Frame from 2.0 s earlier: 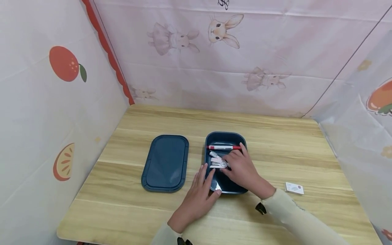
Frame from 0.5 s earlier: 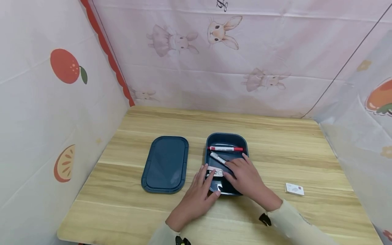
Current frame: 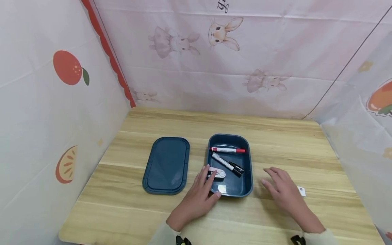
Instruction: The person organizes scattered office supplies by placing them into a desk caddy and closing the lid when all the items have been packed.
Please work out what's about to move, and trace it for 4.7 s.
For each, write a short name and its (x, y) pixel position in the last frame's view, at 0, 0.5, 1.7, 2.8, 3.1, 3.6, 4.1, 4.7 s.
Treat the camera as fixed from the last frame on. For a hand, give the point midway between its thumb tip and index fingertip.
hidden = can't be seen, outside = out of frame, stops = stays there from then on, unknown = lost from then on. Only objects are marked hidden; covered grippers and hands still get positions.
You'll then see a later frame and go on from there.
small white staple box: (301, 191) (294, 190) (296, 190) (294, 192) (294, 190) (277, 174) (252, 165) (235, 169)
right hand: (260, 174) (285, 185) (295, 195) (295, 196) (294, 194) (278, 179) (254, 169) (237, 171)

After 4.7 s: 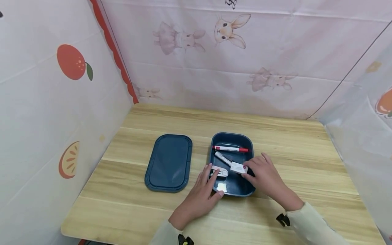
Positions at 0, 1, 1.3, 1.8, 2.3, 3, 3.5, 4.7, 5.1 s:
dark blue plastic lid: (169, 163) (169, 163) (169, 163) (169, 163) (169, 163) (169, 163) (169, 163) (170, 161) (177, 154)
right hand: (240, 170) (236, 173) (236, 174) (234, 173) (218, 162) (180, 143) (180, 140) (181, 138) (191, 127)

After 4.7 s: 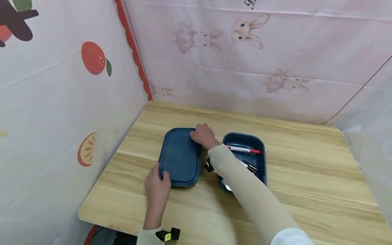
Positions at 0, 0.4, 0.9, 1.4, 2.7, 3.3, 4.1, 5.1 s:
dark blue plastic lid: (181, 157) (188, 150) (220, 155) (241, 160) (239, 156) (238, 157) (248, 142) (250, 162)
left hand: (159, 167) (165, 164) (192, 168) (214, 173) (251, 181) (250, 180) (232, 167) (220, 170)
right hand: (193, 135) (203, 125) (235, 128) (256, 133) (263, 132) (262, 133) (266, 121) (270, 132)

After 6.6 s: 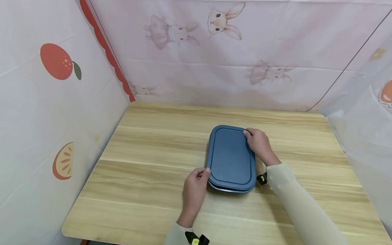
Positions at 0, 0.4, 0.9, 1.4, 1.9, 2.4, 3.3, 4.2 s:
left hand: (206, 168) (207, 169) (211, 171) (210, 173) (210, 175) (210, 177) (230, 135) (233, 136)
right hand: (242, 130) (242, 129) (241, 129) (240, 130) (238, 132) (239, 132) (232, 166) (230, 167)

